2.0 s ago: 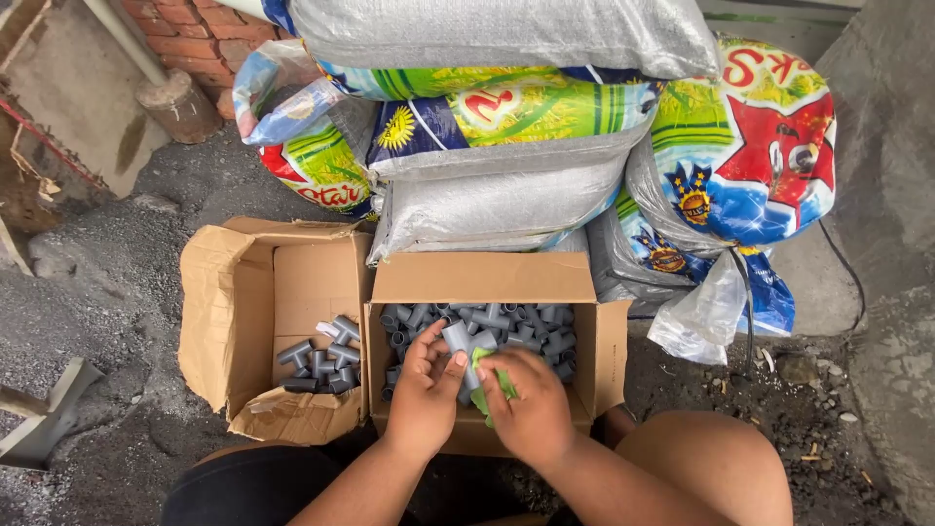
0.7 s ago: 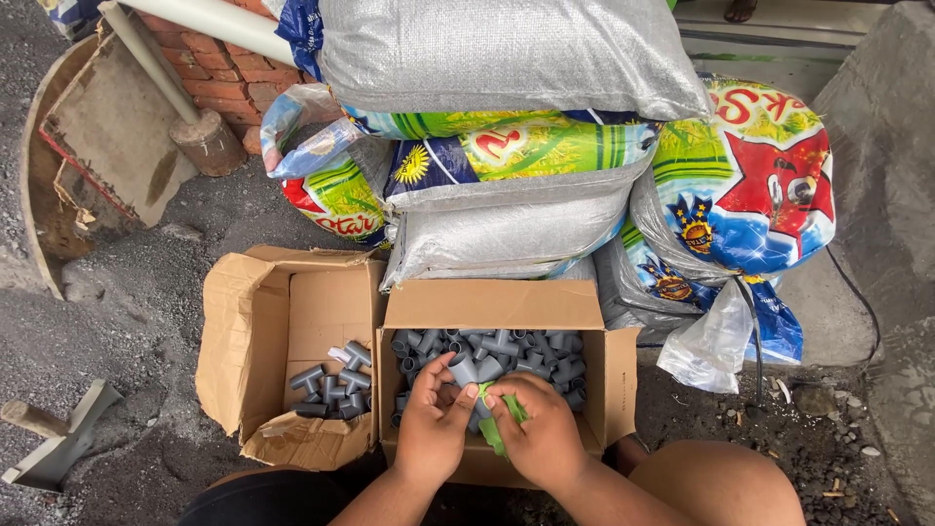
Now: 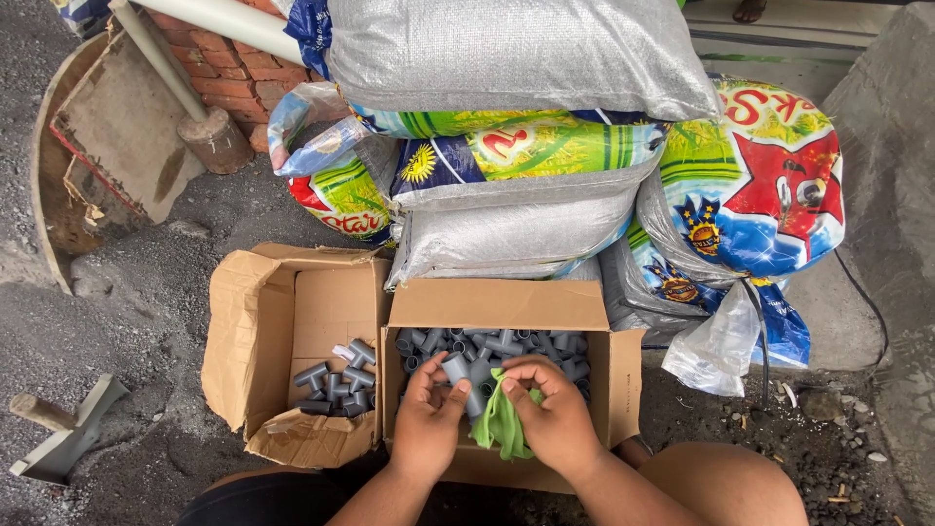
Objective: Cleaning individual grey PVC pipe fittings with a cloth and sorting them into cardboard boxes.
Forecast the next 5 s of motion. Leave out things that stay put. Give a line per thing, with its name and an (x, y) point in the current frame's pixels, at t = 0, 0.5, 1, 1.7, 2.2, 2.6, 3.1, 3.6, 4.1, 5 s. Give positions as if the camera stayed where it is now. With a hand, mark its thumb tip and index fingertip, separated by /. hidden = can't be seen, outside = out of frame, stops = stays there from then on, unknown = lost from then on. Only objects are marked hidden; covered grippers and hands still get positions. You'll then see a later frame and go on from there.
green cloth: (501, 421) (522, 423) (529, 411) (546, 381) (560, 375) (559, 365) (556, 376) (523, 411) (538, 407) (529, 401)
grey PVC tee fitting: (465, 380) (366, 377) (335, 389) (359, 404) stops
grey PVC tee fitting: hidden hidden hidden hidden hidden (461, 374) (478, 397) (469, 428) (490, 411) (492, 415)
left hand: (465, 385)/(447, 355) (373, 375)/(357, 370) (343, 395)/(322, 400) (472, 408)/(464, 386) (460, 389)/(437, 355) (459, 377)/(442, 369) (473, 403)/(455, 396) (479, 437)/(449, 444) (486, 424)/(478, 409) (477, 410)/(489, 395)
right hand: (508, 382)/(503, 382) (539, 359)/(533, 362) (557, 353)/(548, 337) (565, 351)/(553, 336) (528, 420)/(545, 426) (538, 390)/(543, 397) (523, 401)/(517, 388) (491, 422)/(493, 410) (488, 436)/(481, 432) (511, 403)/(506, 386)

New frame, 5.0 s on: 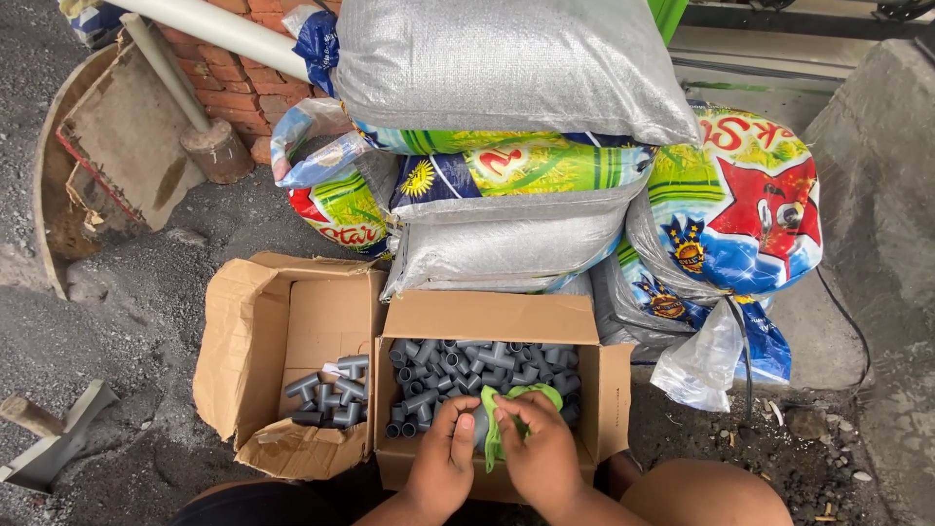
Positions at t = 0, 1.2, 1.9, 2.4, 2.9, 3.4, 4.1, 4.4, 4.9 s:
grey PVC tee fitting: (481, 424) (473, 434) (472, 441) (472, 445) (472, 444) (463, 445) (477, 422) (469, 435) (466, 419)
left hand: (465, 419)/(478, 405) (498, 480)/(476, 414) (480, 470)/(475, 400) (491, 466)/(488, 397) (492, 464)/(485, 397) (489, 471)/(479, 400) (459, 410)/(475, 414) (468, 414)/(476, 440) (474, 423)/(481, 422)
right hand: (500, 412)/(494, 396) (478, 441)/(465, 434) (477, 444)/(469, 431) (497, 421)/(487, 418) (499, 422)/(489, 416) (480, 438)/(471, 428) (476, 443)/(474, 434) (491, 425)/(491, 419) (482, 432)/(483, 425)

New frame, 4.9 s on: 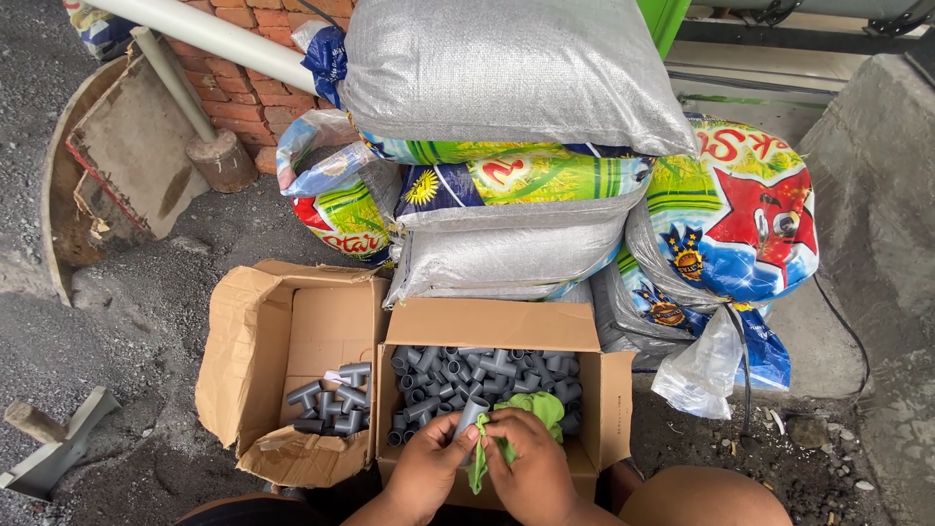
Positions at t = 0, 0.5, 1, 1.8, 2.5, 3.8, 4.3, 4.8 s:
green cloth: (526, 415) (524, 417) (529, 419) (524, 426) (514, 434) (528, 418) (520, 416) (535, 418)
left hand: (476, 428)/(483, 428) (481, 433)/(488, 448) (474, 426)/(484, 432) (469, 425)/(481, 425) (464, 419)/(461, 405) (460, 433)/(476, 411) (482, 440)/(483, 406) (479, 447)/(473, 425)
right hand: (485, 437)/(486, 430) (492, 423)/(491, 414) (481, 436)/(489, 411) (478, 437)/(481, 414) (513, 407)/(509, 433) (484, 436)/(480, 423) (491, 429)/(487, 403) (483, 437)/(479, 426)

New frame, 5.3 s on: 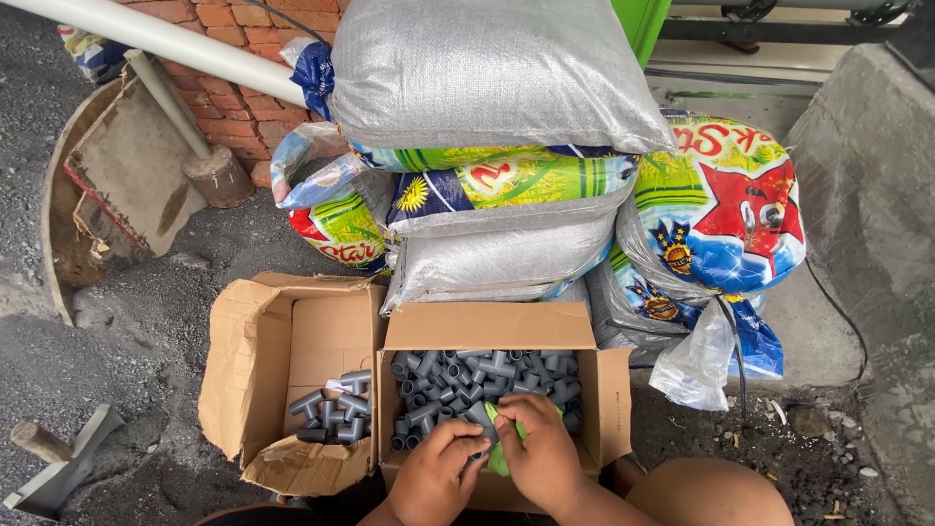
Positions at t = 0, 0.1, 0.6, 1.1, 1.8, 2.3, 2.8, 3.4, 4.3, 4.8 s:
green cloth: (504, 441) (524, 416) (524, 422) (535, 416) (537, 418) (538, 422) (531, 420) (534, 421) (532, 425) (519, 424)
grey PVC tee fitting: (481, 425) (478, 426) (476, 438) (494, 439) (483, 441) (473, 456) (469, 451) (455, 442) (467, 433) (464, 442)
left hand: (484, 457)/(485, 439) (481, 455)/(485, 438) (479, 454)/(480, 432) (480, 463)/(490, 439) (495, 466)/(495, 436) (488, 444)/(479, 456) (482, 433)/(479, 433) (459, 429)/(459, 435) (445, 415)/(454, 444) (449, 422)/(461, 440)
right hand: (500, 420)/(497, 418) (490, 435)/(489, 417) (474, 454)/(477, 405) (478, 464)/(501, 450) (486, 427)/(503, 450) (490, 431)/(495, 421) (485, 432)/(480, 428) (481, 440)/(471, 425) (459, 462)/(454, 450) (481, 439)/(479, 435)

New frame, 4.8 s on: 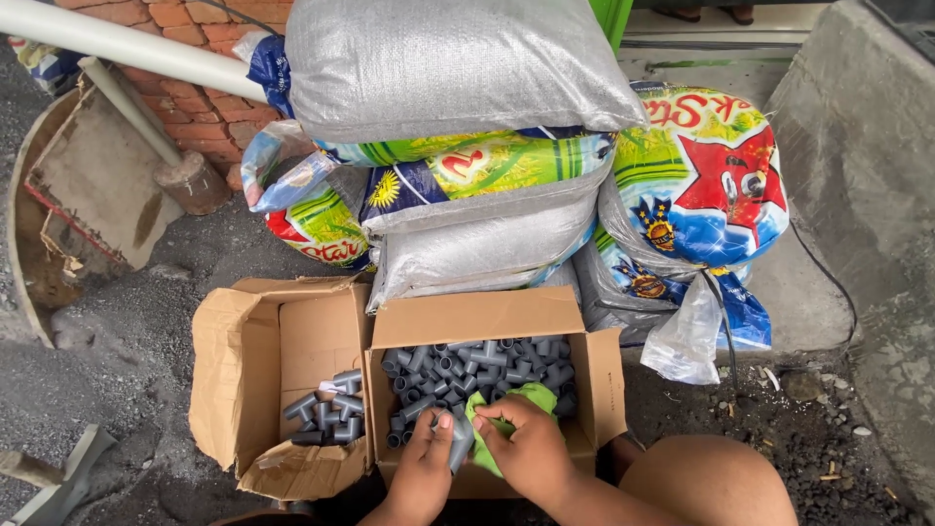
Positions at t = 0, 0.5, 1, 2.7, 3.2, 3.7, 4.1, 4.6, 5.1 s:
green cloth: (511, 413) (523, 415) (519, 414) (512, 432) (516, 419) (503, 398) (488, 405) (487, 411) (496, 362)
grey PVC tee fitting: (457, 435) (462, 433) (458, 443) (472, 449) (472, 436) (466, 419) (457, 380) (455, 398) (456, 382)
left hand: (441, 416)/(455, 433) (451, 420)/(460, 438) (456, 423)/(464, 435) (463, 434)/(470, 449) (465, 428)/(467, 442) (467, 404)/(469, 415) (481, 378)/(463, 389) (441, 372)/(461, 396) (461, 394)/(446, 375)
right hand: (474, 431)/(471, 427) (460, 459)/(460, 461) (470, 446)/(471, 447) unknown

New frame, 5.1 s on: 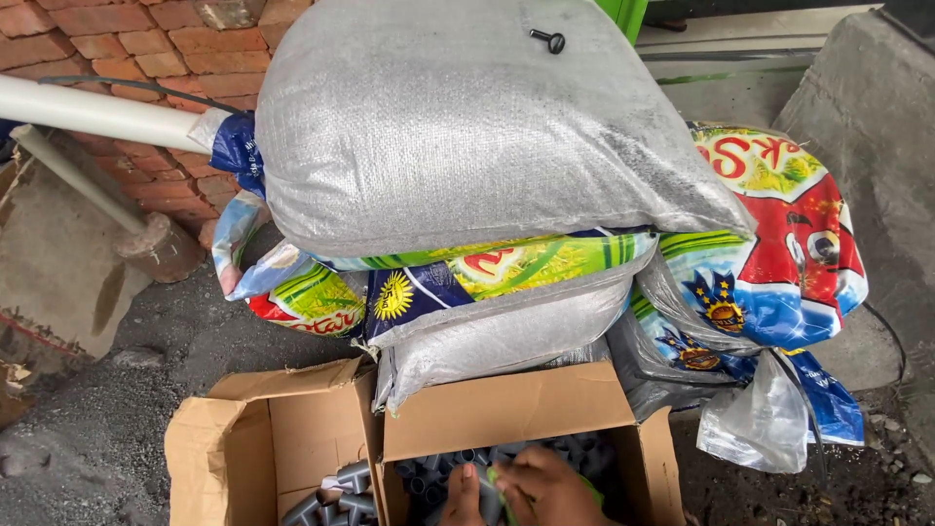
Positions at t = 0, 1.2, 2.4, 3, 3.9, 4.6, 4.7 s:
green cloth: (541, 485) outside outside outside outside outside outside
grey PVC tee fitting: (486, 494) outside outside outside outside outside outside
left hand: (488, 491)/(470, 470) outside outside outside outside outside outside
right hand: (504, 481)/(489, 461) outside outside outside outside outside outside/(547, 520)

